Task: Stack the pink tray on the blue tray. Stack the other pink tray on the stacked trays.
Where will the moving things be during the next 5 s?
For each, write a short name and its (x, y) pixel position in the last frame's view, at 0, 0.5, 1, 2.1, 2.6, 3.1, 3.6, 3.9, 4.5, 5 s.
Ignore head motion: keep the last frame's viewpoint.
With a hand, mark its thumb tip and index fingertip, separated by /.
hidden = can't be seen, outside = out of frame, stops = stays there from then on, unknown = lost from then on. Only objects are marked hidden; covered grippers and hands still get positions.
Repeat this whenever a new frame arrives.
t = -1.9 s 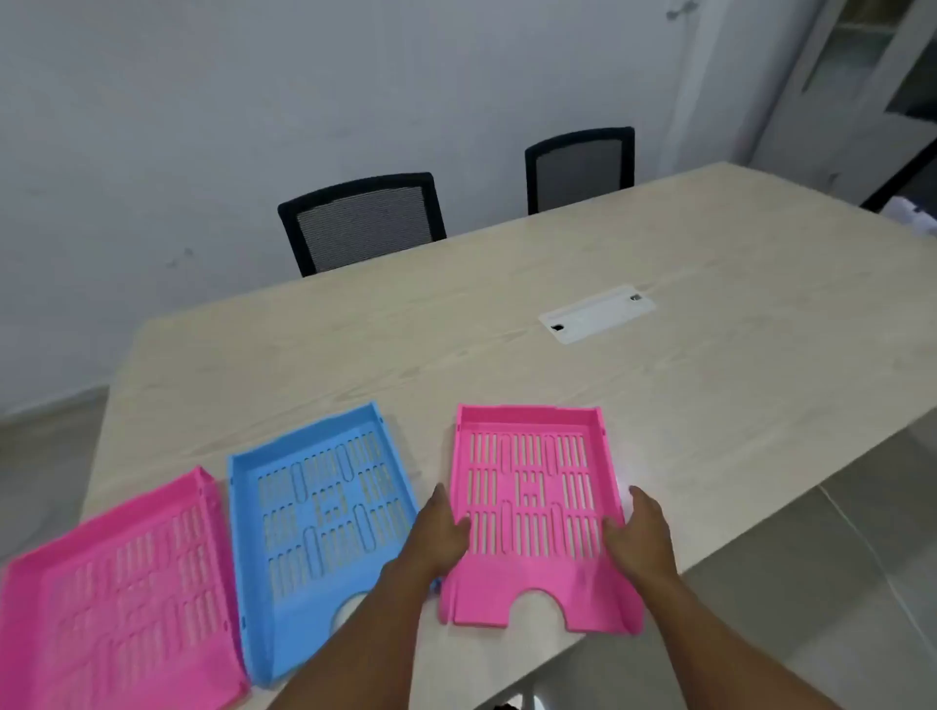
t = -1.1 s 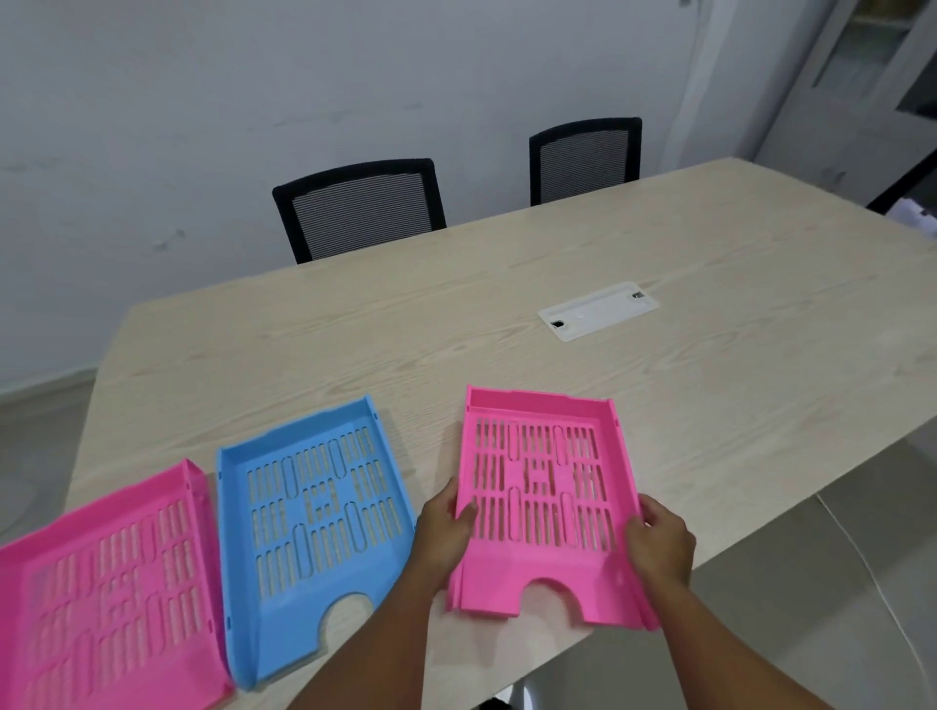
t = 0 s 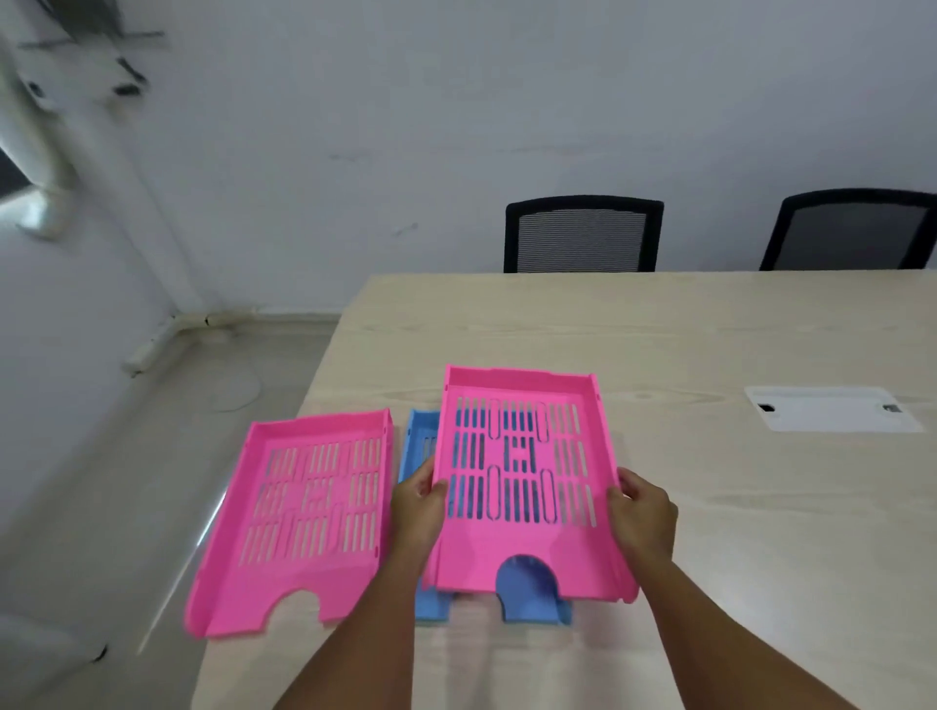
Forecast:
pink plastic tray: (523, 480) (474, 493) (470, 491) (491, 499) (494, 497) (493, 495) (520, 482) stops
left hand: (441, 491)/(435, 460) (394, 509)/(386, 478) (394, 510)/(381, 481) (408, 515)/(398, 482) (413, 513)/(402, 480) (412, 512)/(404, 482) (457, 496)/(455, 475) (425, 495)/(420, 472) (255, 546)/(258, 524) (224, 585)/(206, 572)
right hand: (619, 493)/(601, 476) (564, 498)/(547, 484) (559, 495)/(544, 478) (584, 517)/(575, 493) (587, 514)/(580, 487) (579, 505)/(570, 498) (617, 512)/(605, 492) (578, 484)/(577, 463) (378, 498)/(385, 474) (360, 552)/(369, 527)

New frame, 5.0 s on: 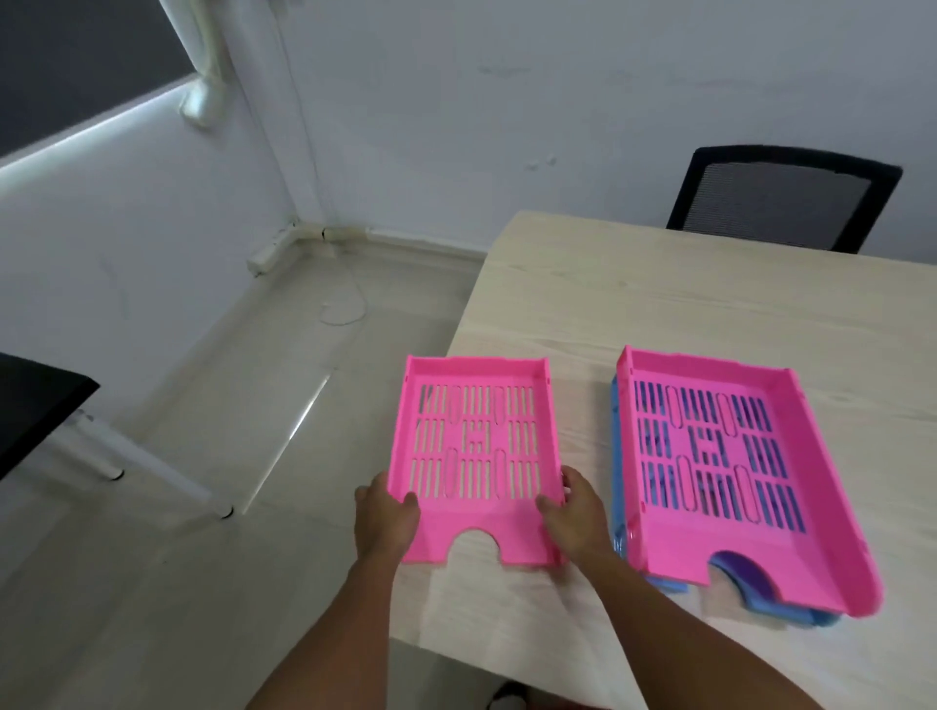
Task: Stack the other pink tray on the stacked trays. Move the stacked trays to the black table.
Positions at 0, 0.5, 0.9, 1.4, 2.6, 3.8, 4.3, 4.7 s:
pink plastic tray: (720, 471) (720, 471) (720, 471) (720, 471) (720, 471) (749, 550) (595, 553) (356, 682)
blue plastic tray: (747, 574) (747, 574) (747, 574) (747, 574) (747, 574) (738, 563) (594, 564) (373, 684)
pink plastic tray: (476, 455) (482, 444) (573, 404) (752, 436) (738, 446) (724, 452) (540, 454) (270, 592)
left hand: (408, 498)/(386, 480) (392, 479)/(397, 481) (493, 435)/(491, 413) (663, 441)/(666, 414) (656, 450)/(663, 435) (672, 464)/(664, 458) (499, 521)/(486, 502) outside/(205, 705)
right hand: (542, 499)/(547, 475) (577, 471)/(576, 445) (689, 436)/(685, 407) (897, 471)/(878, 423) (880, 473)/(850, 433) (844, 464)/(794, 479) (636, 428)/(607, 447) (359, 517)/(347, 537)

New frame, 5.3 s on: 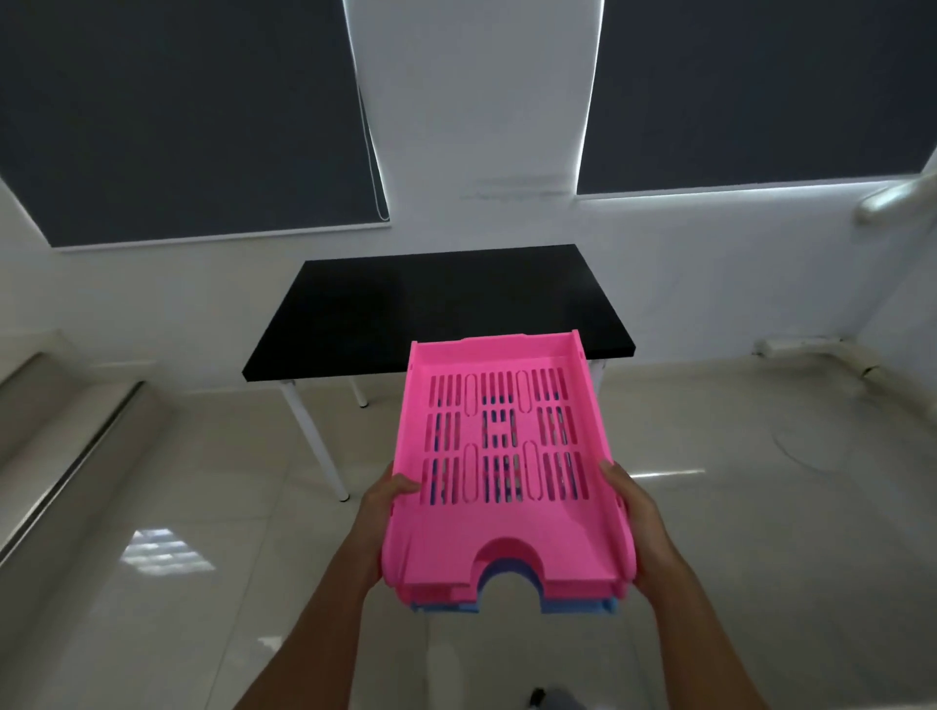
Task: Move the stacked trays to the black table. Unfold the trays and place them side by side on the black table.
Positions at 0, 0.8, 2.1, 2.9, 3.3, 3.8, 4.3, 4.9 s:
pink plastic tray: (507, 549) (475, 355) (445, 275) stops
blue plastic tray: (508, 567) (477, 347) (456, 281) stops
pink plastic tray: (501, 454) (464, 313) (444, 270) (522, 256) (545, 278) (544, 297) stops
left hand: (426, 494)/(437, 475) (423, 306)/(425, 305) (405, 260)/(406, 245) (480, 243)/(479, 227) (506, 262)/(504, 250) (512, 278)/(514, 272) (511, 254)/(510, 249) (427, 250)/(430, 240)
right hand: (590, 466)/(566, 465) (521, 289)/(509, 302) (476, 243)/(470, 227) (564, 234)/(558, 226) (591, 253)/(583, 248) (588, 272)/(578, 270) (581, 254)/(575, 255) (484, 261)/(488, 261)

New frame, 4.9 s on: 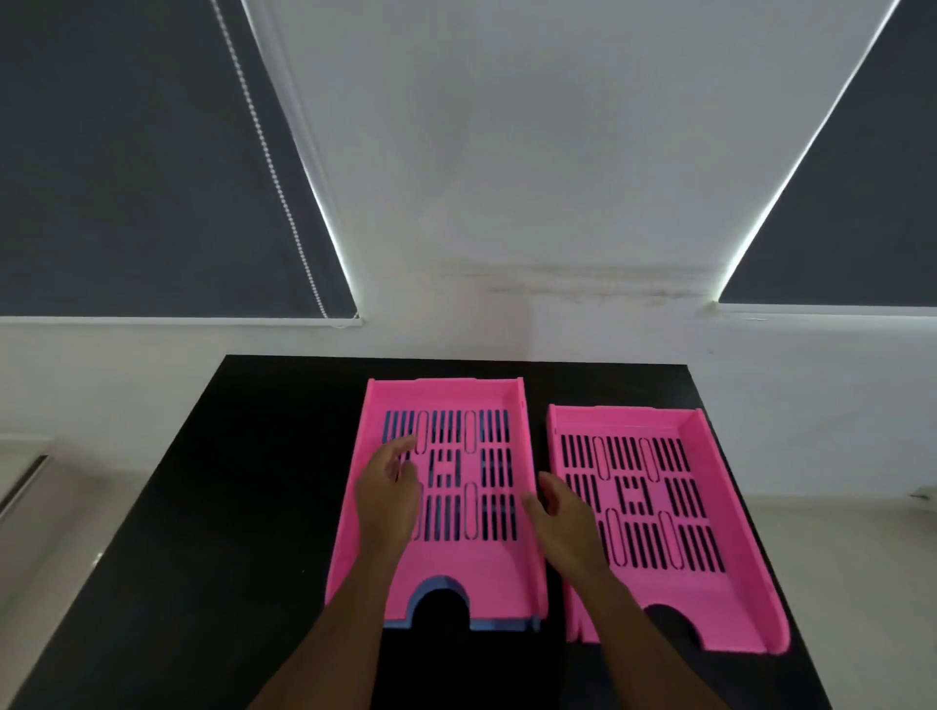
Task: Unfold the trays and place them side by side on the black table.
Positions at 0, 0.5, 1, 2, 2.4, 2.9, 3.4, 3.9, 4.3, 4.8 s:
pink plastic tray: (442, 492) (429, 486) (285, 476) (244, 512) (244, 512) (244, 512) (274, 497) (283, 501) (289, 501) (293, 499)
blue plastic tray: (439, 584) (439, 584) (439, 584) (439, 584) (439, 584) (439, 584) (431, 505) (442, 510) (444, 510) (450, 502)
left hand: (403, 470)/(413, 441) (349, 485)/(360, 475) (189, 507)/(209, 481) (153, 543)/(173, 525) (230, 495)/(216, 465) (353, 520)/(326, 473) (355, 519)/(346, 477) (367, 524)/(355, 479) (370, 524)/(356, 482) (378, 518)/(364, 477)
right hand: (525, 494)/(534, 472) (510, 508)/(502, 496) (356, 483)/(341, 480) (319, 504)/(301, 497) (390, 479)/(397, 462) (498, 532)/(539, 526) (515, 548)/(569, 524) (531, 553)/(553, 524) (535, 556)/(536, 548) (538, 543)/(539, 541)

